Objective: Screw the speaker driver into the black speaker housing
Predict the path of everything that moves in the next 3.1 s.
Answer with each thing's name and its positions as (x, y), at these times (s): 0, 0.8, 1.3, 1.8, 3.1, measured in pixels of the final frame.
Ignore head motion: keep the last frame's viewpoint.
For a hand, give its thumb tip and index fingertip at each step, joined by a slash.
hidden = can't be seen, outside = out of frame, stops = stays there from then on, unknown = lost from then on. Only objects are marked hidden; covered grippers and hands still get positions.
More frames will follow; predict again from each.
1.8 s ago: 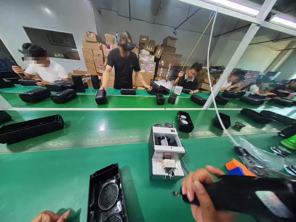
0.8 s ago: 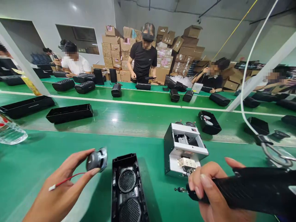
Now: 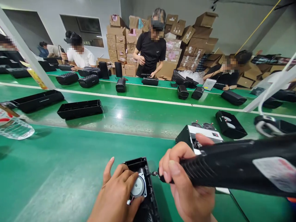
black electric screwdriver: (229, 166) (180, 145) (177, 151) (174, 148) outside
left hand: (136, 196)/(141, 184) (136, 197)/(142, 176) (135, 197)/(143, 178) (137, 198)/(143, 181) unknown
right hand: (175, 157)/(197, 138) (146, 154)/(157, 138) (144, 159)/(153, 144) (142, 158)/(150, 145) (237, 171)/(277, 166)

